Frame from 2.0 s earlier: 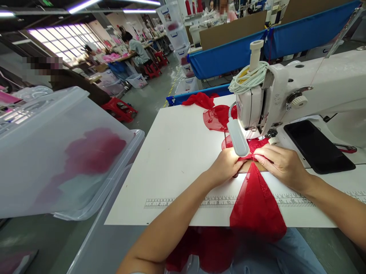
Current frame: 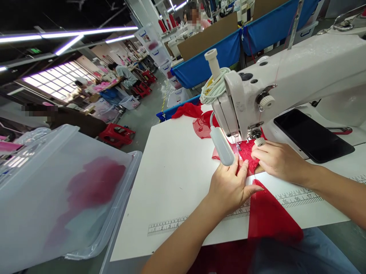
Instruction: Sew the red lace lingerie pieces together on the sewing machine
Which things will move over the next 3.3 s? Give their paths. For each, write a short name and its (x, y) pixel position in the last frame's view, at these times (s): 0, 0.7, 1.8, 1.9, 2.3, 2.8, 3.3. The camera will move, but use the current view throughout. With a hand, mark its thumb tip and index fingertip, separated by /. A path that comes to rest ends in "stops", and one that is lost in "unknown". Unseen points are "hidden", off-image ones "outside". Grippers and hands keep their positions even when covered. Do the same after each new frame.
left hand: (262, 192)/(246, 161) (269, 196)/(247, 161) (261, 184)/(243, 156) (260, 182)/(242, 155) (262, 187)/(242, 154) (266, 192)/(245, 158) (264, 189)/(244, 157)
right hand: (258, 155)/(262, 165) (258, 152)/(256, 160) (259, 147)/(255, 155) (260, 147)/(254, 154) (255, 159)/(245, 160) (255, 160)/(248, 161) (256, 156)/(249, 161)

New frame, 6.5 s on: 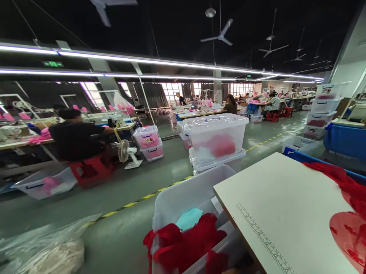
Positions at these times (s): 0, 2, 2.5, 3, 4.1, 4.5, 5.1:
red lace bra cup piece: (353, 225) hidden outside outside outside outside outside
bunch of red mesh lingerie pieces: (186, 244) (225, 260) outside outside stops

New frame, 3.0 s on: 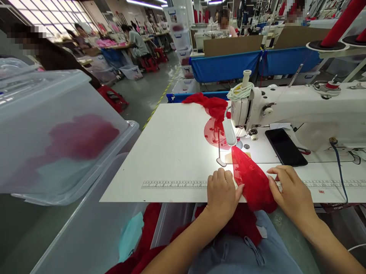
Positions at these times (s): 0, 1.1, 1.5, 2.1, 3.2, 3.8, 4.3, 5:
red lace bra cup piece: (253, 180) (249, 179) (247, 176) (250, 181) (250, 174) (243, 181) (247, 182) (249, 180)
left hand: (239, 183)/(232, 182) (242, 178)/(240, 183) (233, 188)/(237, 183) (252, 230)/(240, 233) (236, 171)/(238, 179) (243, 159)/(235, 167) (233, 165)/(239, 165) (232, 167)/(238, 167)
right hand: (270, 177)/(267, 177) (249, 166)/(250, 162) (252, 162)/(246, 158) (250, 172)/(243, 166) (257, 162)/(253, 156) (255, 181)/(245, 180) (245, 155)/(246, 151) (247, 149)/(249, 151)

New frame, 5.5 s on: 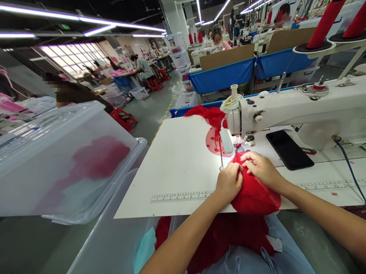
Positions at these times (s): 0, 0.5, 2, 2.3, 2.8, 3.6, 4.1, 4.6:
red lace bra cup piece: (254, 189) (248, 181) (252, 185) (252, 185) (252, 186) (250, 182) (254, 182) (254, 183)
left hand: (237, 173)/(242, 174) (220, 153)/(225, 154) (234, 165)/(237, 156) (234, 165)/(236, 159) (235, 164)/(234, 158) (234, 163)/(234, 161) (248, 177)/(239, 160) (247, 180)/(240, 159)
right hand: (249, 159)/(243, 159) (246, 163)/(237, 162) (249, 160)/(241, 161) (249, 161)/(242, 162) (249, 160)/(241, 160) (244, 162)/(240, 157) (254, 164)/(248, 167) (256, 163)/(247, 166)

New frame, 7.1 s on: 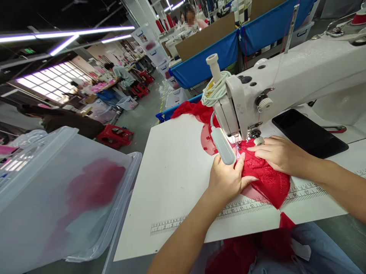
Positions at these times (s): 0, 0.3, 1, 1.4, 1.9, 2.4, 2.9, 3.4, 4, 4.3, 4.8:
red lace bra cup piece: (265, 176) (266, 179) (266, 178) (264, 175) (263, 172) (262, 171) (261, 173) (266, 179) (261, 186) (260, 190) (253, 191)
left hand: (256, 177)/(243, 154) (254, 174)/(243, 173) (260, 184)/(247, 161) (259, 182)/(245, 158) (253, 177)/(244, 157) (254, 176)/(245, 158) (253, 176)/(244, 159) (268, 193)/(250, 166) (232, 158)/(227, 164) (227, 168)/(219, 175) (242, 166)/(245, 161)
right hand: (264, 152)/(253, 159) (268, 156)/(255, 166) (269, 156)/(259, 165) (268, 152)/(257, 160) (268, 149)/(254, 156) (265, 147)/(254, 151) (254, 148)/(253, 139) (264, 152)/(252, 152) (265, 164)/(249, 169) (260, 160)/(249, 165) (270, 178)/(262, 179)

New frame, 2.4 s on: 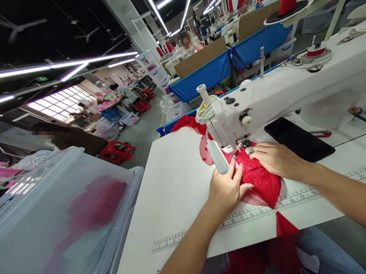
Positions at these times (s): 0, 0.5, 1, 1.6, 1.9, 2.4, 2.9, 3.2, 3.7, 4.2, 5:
red lace bra cup piece: (258, 178) (257, 179) (263, 186) (258, 193) (257, 196) (250, 198) (255, 202) (273, 195) (256, 187) (253, 185) (256, 183)
left hand: (251, 183)/(241, 166) (250, 183)/(241, 166) (265, 199)/(247, 174) (229, 167)/(225, 173) (225, 177)/(217, 184) (237, 174)/(240, 169) (236, 179)/(234, 173) (246, 174)/(260, 186) (246, 171)/(246, 170) (236, 161)/(240, 170) (241, 166)/(244, 163)
right hand: (259, 154)/(249, 159) (249, 156)/(248, 147) (259, 159)/(248, 160) (261, 170)/(246, 177) (255, 167)/(245, 173) (265, 184)/(258, 185) (260, 178)/(252, 174) (255, 164)/(248, 164) (266, 179)/(262, 169) (272, 175)/(257, 172) (266, 170)/(262, 170)

